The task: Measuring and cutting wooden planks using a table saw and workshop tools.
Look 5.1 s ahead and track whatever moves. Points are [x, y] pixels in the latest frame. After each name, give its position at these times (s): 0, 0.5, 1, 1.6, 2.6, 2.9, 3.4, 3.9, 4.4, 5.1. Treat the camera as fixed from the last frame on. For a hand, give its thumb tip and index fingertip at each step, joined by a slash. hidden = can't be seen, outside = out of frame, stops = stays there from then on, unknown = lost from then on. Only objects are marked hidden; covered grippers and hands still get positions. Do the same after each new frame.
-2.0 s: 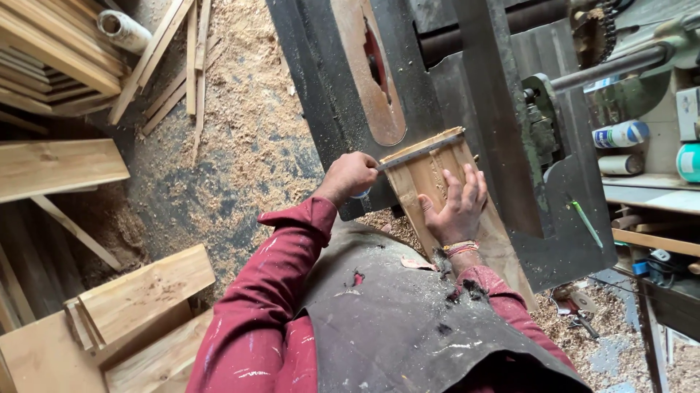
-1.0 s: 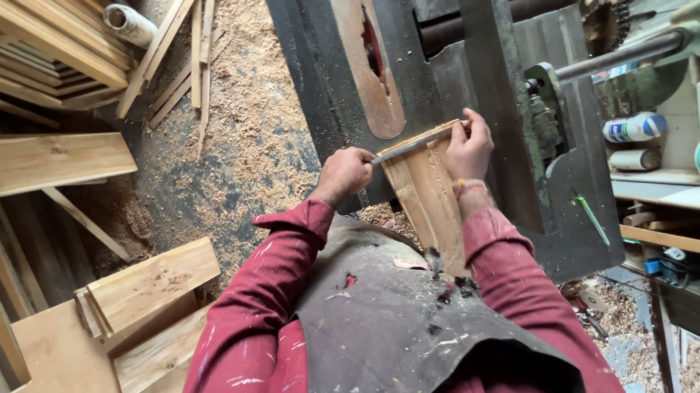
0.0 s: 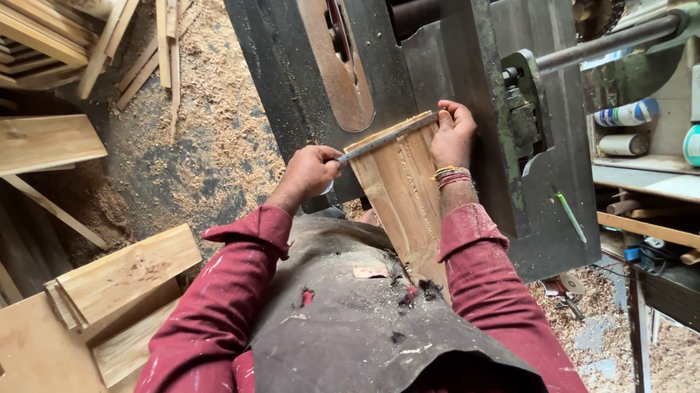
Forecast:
blue tape measure: [372, 145] [372, 144] [372, 145] [375, 144] [355, 152] [353, 150] [351, 146] [352, 146] [352, 144] [349, 151]
left hand: [335, 163]/[343, 160] [335, 163]/[340, 159] [333, 164]/[340, 161] [334, 164]/[339, 160] [304, 177]/[305, 171] [303, 173]/[305, 169] [301, 172]/[304, 167] [301, 171]/[305, 166] [303, 169]/[307, 164] [296, 179]/[299, 176]

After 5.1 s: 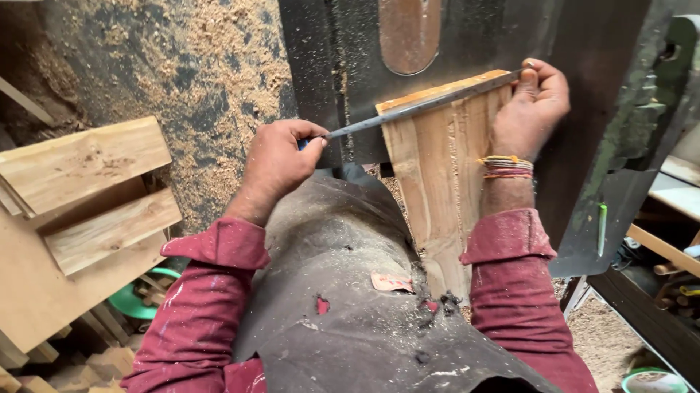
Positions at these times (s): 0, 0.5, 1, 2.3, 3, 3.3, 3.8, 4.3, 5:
wide wooden plank: [457, 183] [457, 183] [457, 183] [457, 183] [457, 183] [457, 183] [457, 183] [457, 183] [468, 207]
blue tape measure: [396, 114] [394, 112] [389, 111] [393, 110] [399, 111] [398, 108] [373, 158] [488, 280] [592, 252]
left hand: [322, 139]/[325, 134] [306, 140]/[308, 135] [305, 135]/[310, 128] [310, 134]/[316, 126] [309, 135]/[313, 128] [308, 135]/[312, 127] [349, 169]/[347, 171] [453, 289]/[469, 266] [422, 225]/[394, 194]
right hand: [526, 67]/[524, 63] [530, 60]/[524, 59] [533, 59]/[527, 59] [524, 66]/[521, 62] [532, 66]/[527, 65] [534, 62]/[528, 62] [485, 122]/[510, 106] [526, 280]/[519, 271] [562, 277]/[594, 288]

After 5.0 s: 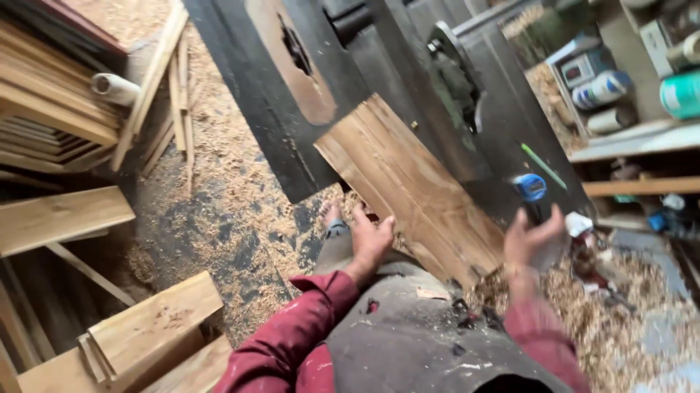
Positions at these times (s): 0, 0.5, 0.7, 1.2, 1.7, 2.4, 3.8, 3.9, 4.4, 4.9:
wide wooden plank: [413, 191] [410, 179] [402, 162] [390, 138] [385, 124] [382, 104] [357, 68] [354, 65] [343, 49] [340, 40]
blue tape measure: [530, 187] [537, 170] stops
left hand: [388, 216]/[359, 203] [372, 186]/[362, 182] [364, 164]/[357, 162] [350, 136]/[342, 132] [342, 123]/[336, 125] [378, 212]/[370, 176] [370, 165]/[360, 149] [366, 162]/[359, 148] [363, 150]/[349, 131] [353, 142]/[344, 118]
right hand: [518, 213]/[549, 210] [453, 274]/[455, 285] [435, 253]/[436, 267] [408, 233]/[424, 261] [399, 211]/[398, 229] [396, 192]/[395, 205] [376, 156]/[383, 173] [374, 154]/[383, 173] [371, 147]/[363, 119] [370, 136]/[357, 103]

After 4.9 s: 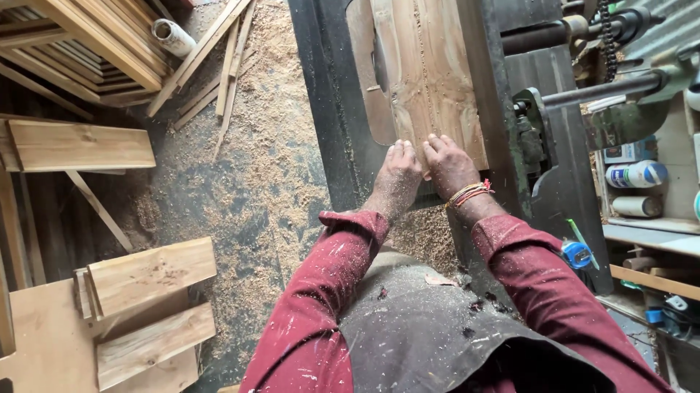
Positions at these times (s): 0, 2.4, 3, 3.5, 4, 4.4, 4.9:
wide wooden plank: [429, 74] [428, 58] [426, 53] [431, 52] [426, 48] [422, 47] [414, 47]
left hand: [409, 177]/[408, 152] [577, 351]/[583, 364] unknown
right hand: [428, 176]/[427, 142] [427, 153]/[423, 124] [426, 153]/[424, 120] [430, 153]/[427, 121] [427, 147]/[427, 114] [423, 143]/[423, 112] [415, 137]/[414, 105]

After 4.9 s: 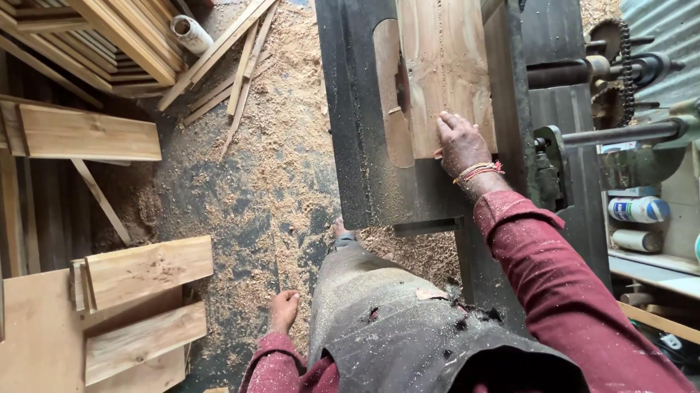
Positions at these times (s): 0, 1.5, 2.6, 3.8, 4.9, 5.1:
wide wooden plank: [446, 63] [436, 56] [430, 29] outside [389, 198] [416, 283]
left hand: [297, 293]/[297, 291] [303, 297]/[305, 293] [288, 321]/[289, 318] outside [282, 209]/[309, 185] [313, 284]/[325, 262]
right hand: [437, 151]/[440, 120] [428, 128]/[429, 94] [425, 92]/[424, 64] [439, 70]/[443, 31] [414, 240]/[412, 199] [432, 332]/[433, 275]

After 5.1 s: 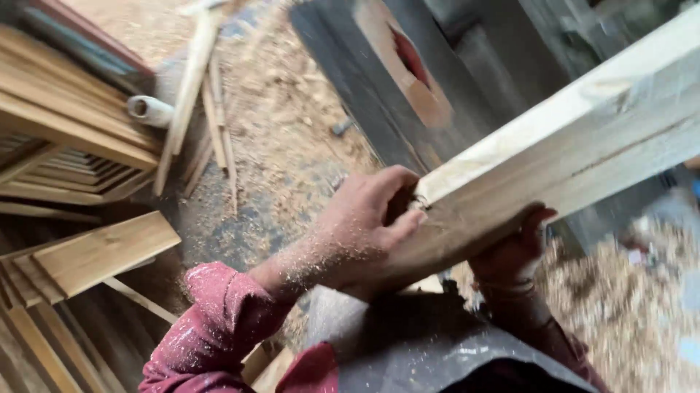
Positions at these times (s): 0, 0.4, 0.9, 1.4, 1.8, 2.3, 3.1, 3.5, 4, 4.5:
wide wooden plank: [520, 169] [639, 289] outside outside outside outside outside outside outside outside
left hand: [422, 218]/[416, 196] [538, 317]/[532, 290] [658, 360]/[658, 334] outside outside outside outside outside outside outside
right hand: [558, 211]/[514, 168] [652, 325]/[596, 254] outside outside outside outside outside outside outside outside

